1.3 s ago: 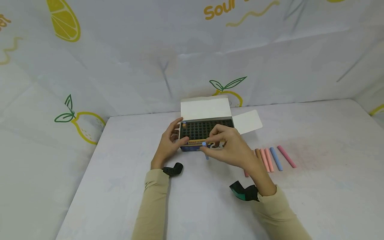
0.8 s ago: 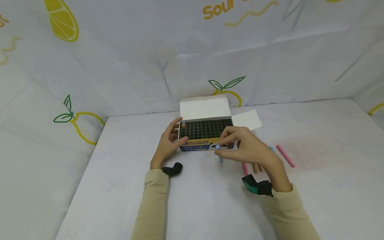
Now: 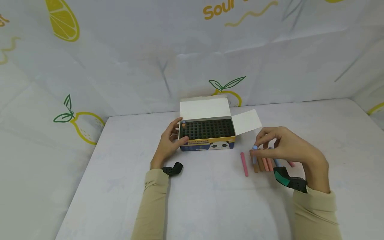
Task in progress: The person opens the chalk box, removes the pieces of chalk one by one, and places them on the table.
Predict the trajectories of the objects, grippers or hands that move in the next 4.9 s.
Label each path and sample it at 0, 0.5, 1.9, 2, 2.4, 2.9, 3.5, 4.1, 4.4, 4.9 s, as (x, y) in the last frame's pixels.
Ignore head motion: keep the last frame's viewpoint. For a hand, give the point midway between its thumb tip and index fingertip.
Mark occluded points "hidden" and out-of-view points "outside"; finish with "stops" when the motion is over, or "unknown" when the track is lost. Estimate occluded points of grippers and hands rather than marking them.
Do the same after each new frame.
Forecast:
blue chalk stick: (255, 156) (279, 154) (297, 155) stops
right hand: (259, 156) (284, 153) (297, 148) (297, 148) (296, 147) (294, 143) (271, 144) (250, 147) (237, 148) (210, 138)

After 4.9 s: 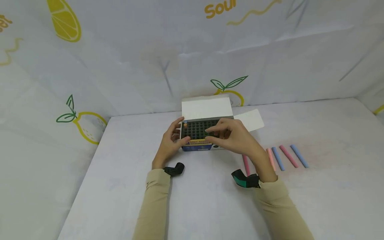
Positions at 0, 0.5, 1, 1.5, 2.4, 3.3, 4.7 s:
orange-brown chalk stick: (185, 126) (185, 126) (185, 126) (185, 124) (185, 122) (189, 123) (200, 141)
right hand: (212, 138) (195, 123) (189, 123) (190, 126) (188, 122) (190, 119) (202, 138)

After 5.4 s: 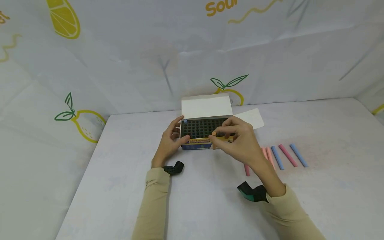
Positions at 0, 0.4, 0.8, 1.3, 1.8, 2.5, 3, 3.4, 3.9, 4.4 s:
orange-brown chalk stick: (214, 141) (227, 141) (239, 139) (258, 137) (279, 137) (307, 153) (308, 154) (306, 154) stops
right hand: (216, 139) (230, 137) (242, 135) (262, 133) (285, 131) (312, 143) (309, 143) (308, 143) (308, 145) (303, 141)

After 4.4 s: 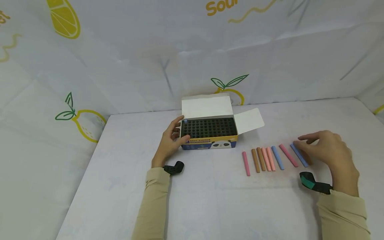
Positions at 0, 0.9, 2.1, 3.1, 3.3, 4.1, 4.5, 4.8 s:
right hand: (304, 141) (262, 145) (227, 152) (200, 131) (197, 126) (190, 122) (189, 121) (189, 118)

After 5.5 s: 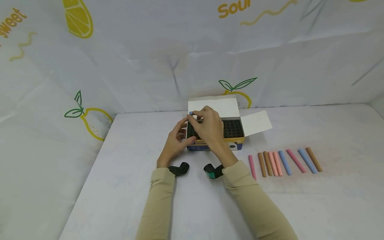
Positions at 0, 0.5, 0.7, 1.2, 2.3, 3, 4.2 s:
blue chalk stick: (191, 118) (197, 121) (197, 125) (199, 132) (211, 148) (230, 153) (292, 145)
right hand: (194, 115) (199, 117) (200, 120) (201, 127) (215, 146) (233, 151) (297, 143)

